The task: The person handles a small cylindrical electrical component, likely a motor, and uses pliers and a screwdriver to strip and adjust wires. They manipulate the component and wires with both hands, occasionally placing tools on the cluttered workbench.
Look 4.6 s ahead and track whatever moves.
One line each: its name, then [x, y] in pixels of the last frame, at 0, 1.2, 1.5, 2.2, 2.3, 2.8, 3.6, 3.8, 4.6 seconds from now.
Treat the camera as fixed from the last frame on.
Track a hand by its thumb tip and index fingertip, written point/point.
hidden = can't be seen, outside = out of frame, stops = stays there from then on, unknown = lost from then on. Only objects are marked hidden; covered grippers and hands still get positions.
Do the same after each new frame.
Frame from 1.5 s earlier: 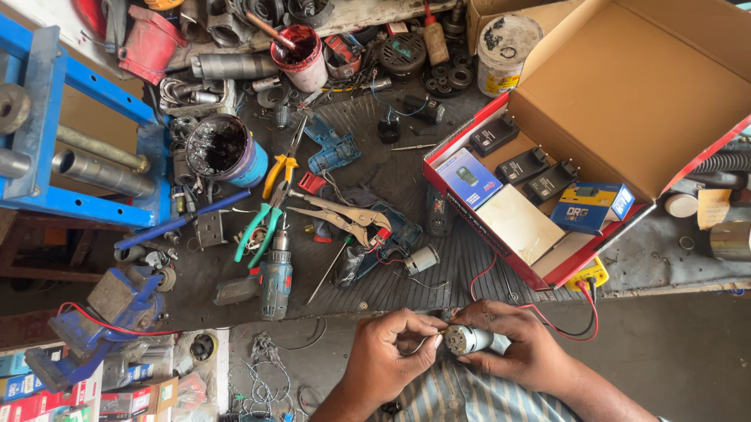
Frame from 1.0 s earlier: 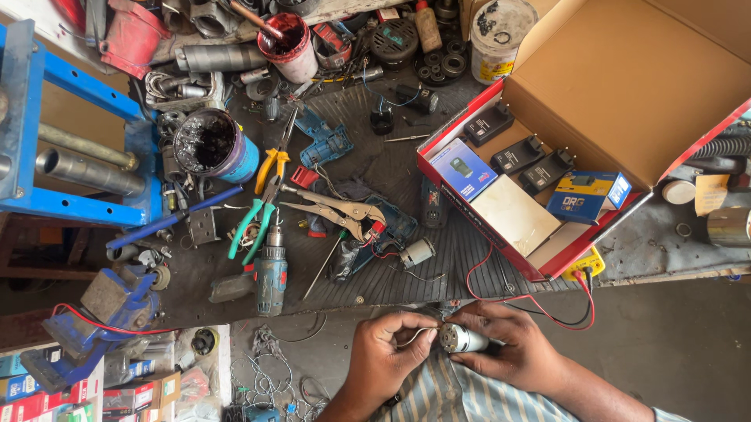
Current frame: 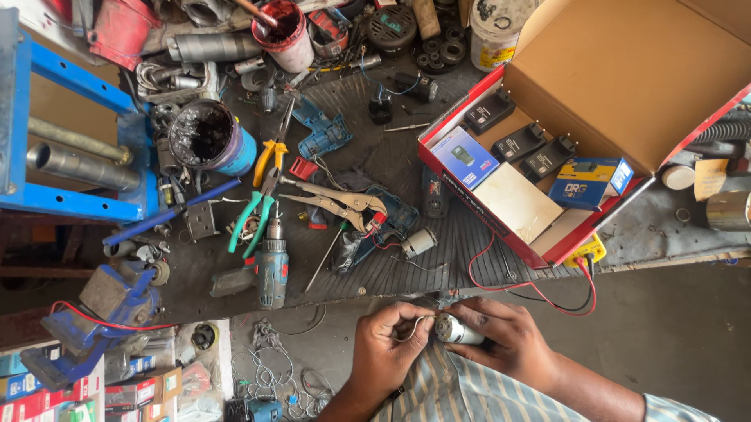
small silver cylindrical motor: [458, 329] [460, 341] [456, 344] [458, 344] [459, 341] [465, 332] [458, 316] [453, 313] [388, 383]
short thin white wire: [415, 324] [422, 334] [421, 333] [422, 337] [423, 334] [422, 326] [397, 310] [387, 341] [334, 388]
left hand: [430, 322]/[431, 317] [432, 335]/[425, 331] [432, 337]/[424, 334] [431, 340]/[425, 338] [430, 338]/[426, 338] [435, 332]/[435, 320] [417, 318]/[412, 288] [403, 326]/[398, 318] [341, 409]/[325, 380]
right hand: [451, 354]/[451, 307] [452, 363]/[447, 318] [450, 363]/[442, 321] [452, 364]/[446, 321] [453, 363]/[449, 320] [458, 356]/[455, 312] [451, 341]/[447, 303] [431, 332]/[436, 305] [351, 385]/[353, 380]

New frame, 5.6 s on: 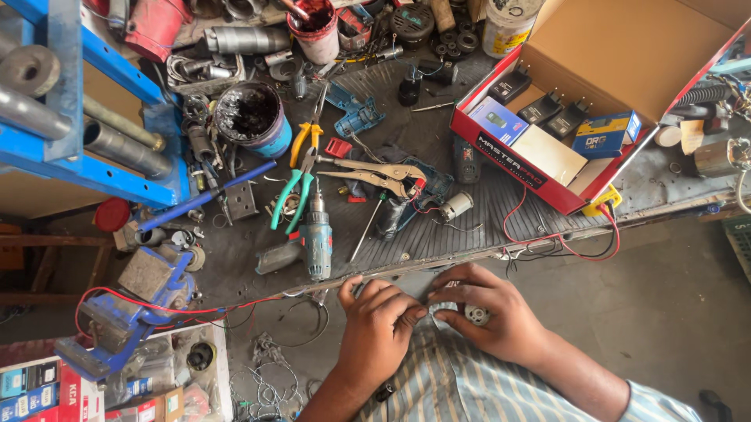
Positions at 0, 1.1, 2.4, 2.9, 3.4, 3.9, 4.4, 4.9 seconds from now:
small silver cylindrical motor: [476, 312] [524, 228] [523, 230] stops
left hand: [424, 309]/[417, 311] [487, 231]/[484, 222] [509, 235]/[503, 229] [511, 235]/[504, 230] [515, 235]/[507, 231] [511, 235]/[502, 233] stops
right hand: [443, 315]/[438, 297] [493, 235]/[493, 233] [517, 251]/[511, 214] [517, 253]/[510, 216] [516, 254]/[520, 215] [513, 250]/[524, 213] [512, 251]/[526, 215] [510, 252]/[520, 217]

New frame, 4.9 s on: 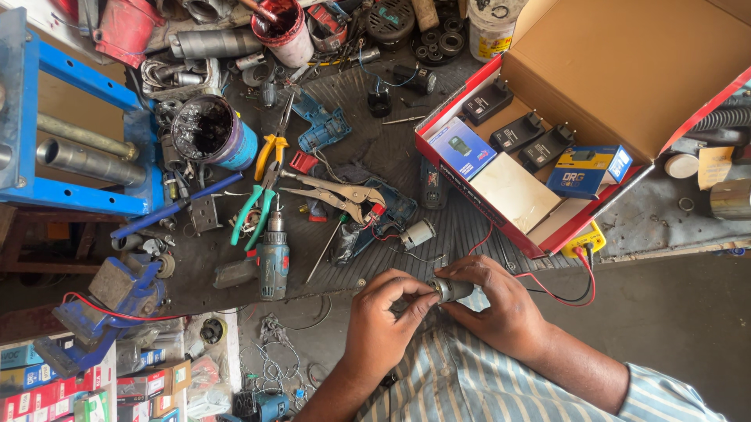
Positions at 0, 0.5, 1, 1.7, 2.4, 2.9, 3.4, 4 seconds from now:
small silver cylindrical motor: [453, 290] [449, 291] [442, 303] [424, 313] [418, 328] [374, 339] [328, 375] [319, 399]
short thin white wire: hidden hidden hidden [413, 297] [395, 302] [343, 312] [288, 359] [282, 386]
left hand: [435, 297]/[428, 292] [432, 298]/[424, 294] [429, 304]/[422, 293] [396, 261]/[402, 264] [400, 306]/[401, 282] [345, 314]/[346, 293] [286, 358]/[271, 346] [276, 397]/[282, 379]
right hand: [444, 308]/[452, 275] [441, 310]/[451, 278] [436, 321]/[440, 284] [429, 334]/[430, 281] [427, 341]/[418, 298] [382, 356]/[378, 313] [323, 398]/[331, 361] outside/[326, 383]

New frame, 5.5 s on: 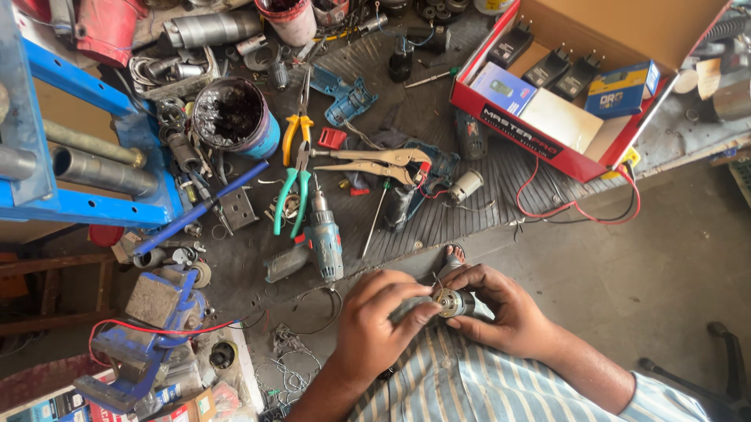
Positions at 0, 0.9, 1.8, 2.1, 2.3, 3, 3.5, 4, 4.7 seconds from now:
small silver cylindrical motor: [454, 302] [516, 213] [506, 212] [508, 207] [508, 205] [503, 203] [500, 204] [491, 209] [494, 221]
short thin white wire: [437, 282] hidden [458, 214] [463, 219] [465, 216] [452, 214] [448, 208] hidden hidden
left hand: [436, 304]/[421, 290] [486, 234]/[478, 228] [473, 204]/[469, 199] [475, 206]/[470, 203] [474, 205]/[470, 202] [465, 202]/[468, 201] [465, 198]/[468, 196] [473, 199]/[471, 198] [314, 126]/[287, 108]
right hand: [454, 325]/[451, 292] [514, 231]/[511, 199] [500, 236]/[491, 203] [498, 233]/[495, 198] [495, 230]/[495, 193] [488, 227]/[485, 188] [486, 227]/[480, 187] [486, 229]/[473, 191] [487, 236]/[461, 191]

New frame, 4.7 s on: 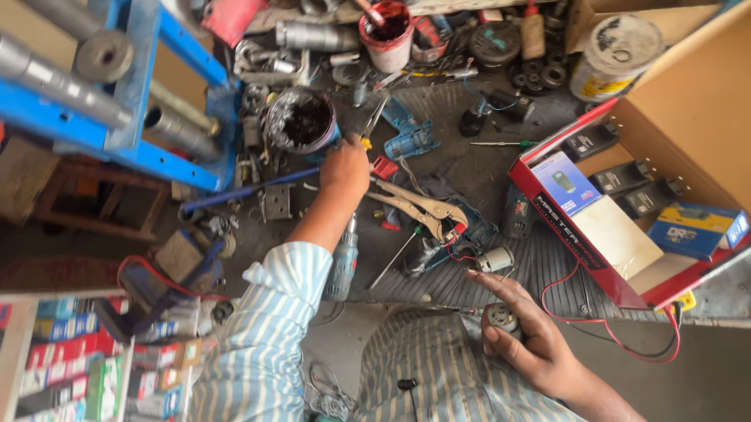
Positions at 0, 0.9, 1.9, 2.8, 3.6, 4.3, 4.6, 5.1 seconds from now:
small silver cylindrical motor: [500, 321] [494, 331] [530, 304] [565, 352] [573, 358] [548, 322] [542, 316] [532, 319]
short thin white wire: hidden hidden hidden [541, 322] [546, 340] [527, 256] [517, 278] [506, 281]
yellow-handled long-nose pliers: [365, 140] [375, 118] [418, 281] [445, 329] [440, 348] [462, 310] [458, 320] [459, 332]
left hand: [368, 155]/[351, 132] [369, 135]/[351, 104] [407, 296]/[427, 264] [438, 360]/[468, 330] [430, 380]/[453, 349] [467, 330]/[463, 295] [449, 337]/[460, 303] [464, 343]/[464, 315]
right hand: [488, 333]/[479, 277] [474, 344]/[477, 281] [514, 319]/[504, 264] [571, 375]/[531, 328] [585, 384]/[538, 346] [526, 341]/[564, 271] [518, 331]/[550, 275] [515, 332]/[507, 289]

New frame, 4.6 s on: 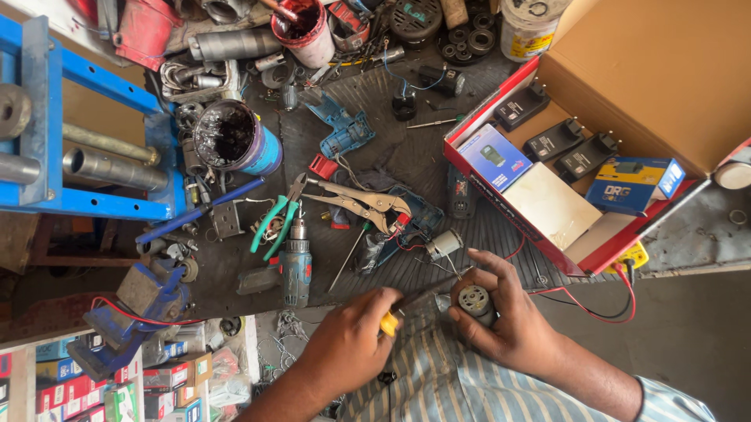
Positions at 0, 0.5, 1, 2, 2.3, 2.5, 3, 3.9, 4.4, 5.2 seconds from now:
small silver cylindrical motor: [474, 300] [468, 303] [463, 301] [463, 305] [461, 307] [460, 310] [457, 318] [453, 317] [451, 316] [452, 322]
short thin white wire: [451, 264] [441, 268] [431, 266] [435, 274] [440, 283] [441, 288] [448, 296] [445, 300] [441, 299] [439, 308]
yellow-handled long-nose pliers: [395, 315] [399, 327] [399, 322] [399, 325] [396, 329] [392, 333] [395, 341] stops
left hand: [389, 334]/[395, 298] [405, 337]/[403, 309] [408, 331]/[402, 302] [406, 336]/[400, 304] [396, 345]/[398, 309] [389, 348]/[395, 315] [386, 358]/[396, 322] [391, 361]/[400, 322] [389, 359]/[395, 322] [388, 364]/[395, 326]
right hand: [455, 317]/[475, 258] [452, 319]/[443, 275] [444, 321]/[436, 283] [448, 323]/[441, 295] [447, 324]/[441, 299] [448, 329]/[441, 302] [445, 335]/[441, 310] [440, 333]/[438, 310] stops

